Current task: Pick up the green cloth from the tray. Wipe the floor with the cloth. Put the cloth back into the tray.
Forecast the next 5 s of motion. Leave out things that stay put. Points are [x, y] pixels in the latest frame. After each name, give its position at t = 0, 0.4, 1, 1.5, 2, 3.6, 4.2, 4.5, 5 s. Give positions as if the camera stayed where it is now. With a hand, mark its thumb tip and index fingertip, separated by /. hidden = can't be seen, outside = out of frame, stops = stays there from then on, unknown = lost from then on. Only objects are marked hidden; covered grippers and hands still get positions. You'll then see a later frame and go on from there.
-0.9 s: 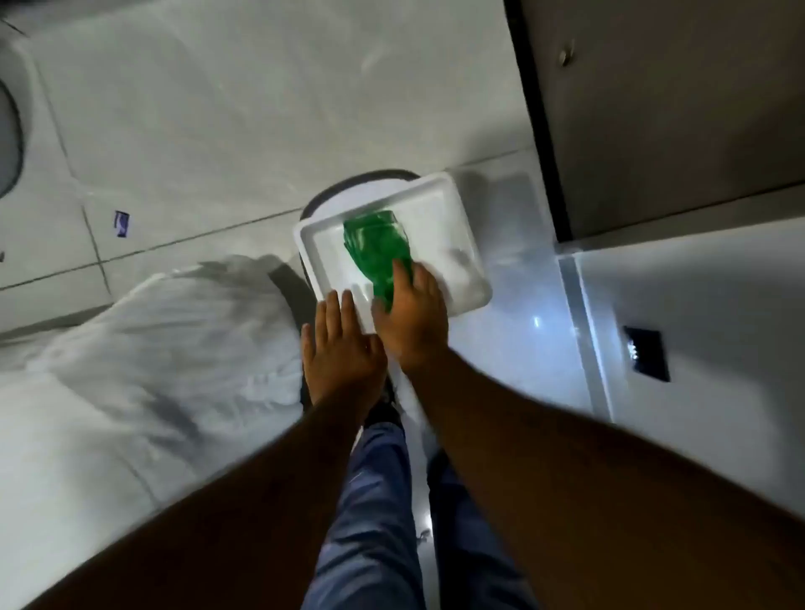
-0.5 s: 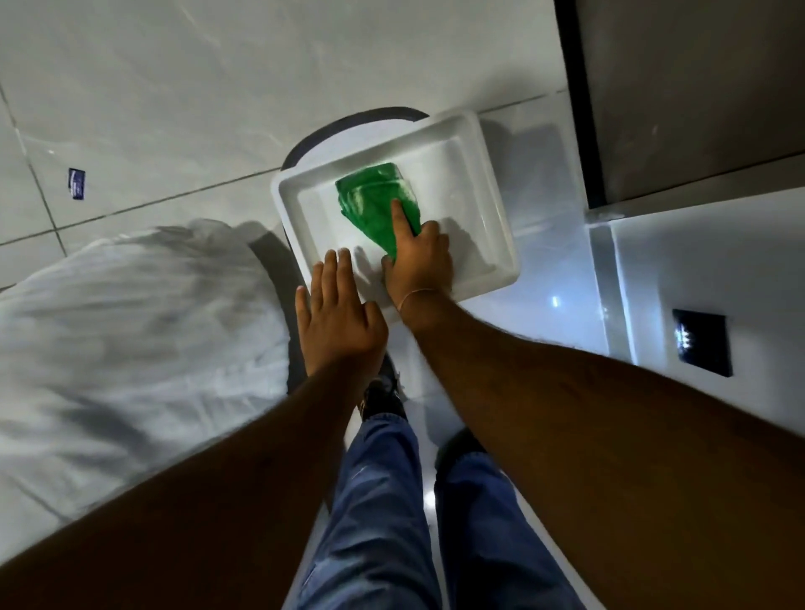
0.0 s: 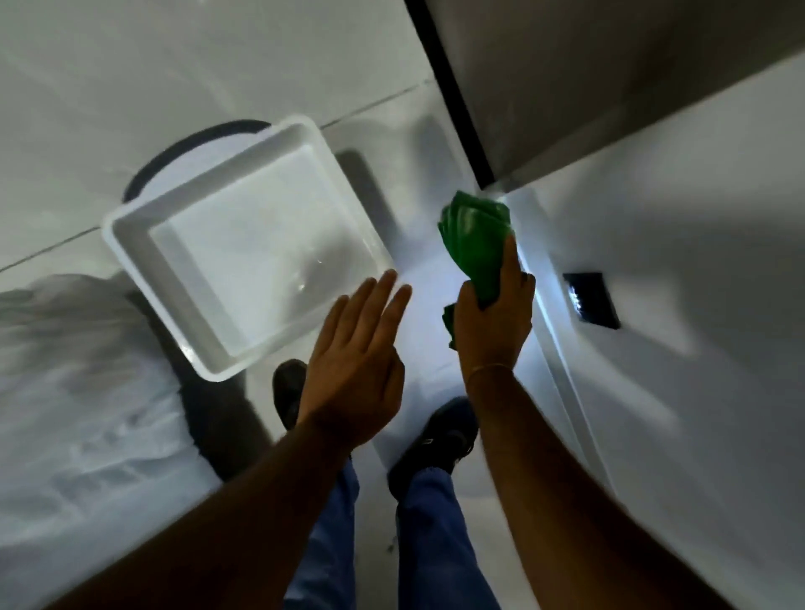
green cloth: [475, 241] [484, 254] [498, 303] [503, 311] [514, 333] [513, 342] [520, 350] [503, 345] [457, 330]
left hand: [390, 352]/[399, 285] [432, 362]/[442, 331] [422, 355]/[429, 331] [414, 359]/[417, 338] [454, 370]/[452, 341] [429, 376]/[421, 349] [439, 364]/[430, 337] [439, 388]/[432, 354] [348, 425]/[335, 426]
right hand: [477, 288]/[515, 241] [492, 291]/[493, 255] [501, 334]/[517, 290] [510, 343]/[521, 303] [517, 363]/[531, 327] [509, 368]/[534, 337] [514, 380]/[535, 336] unknown

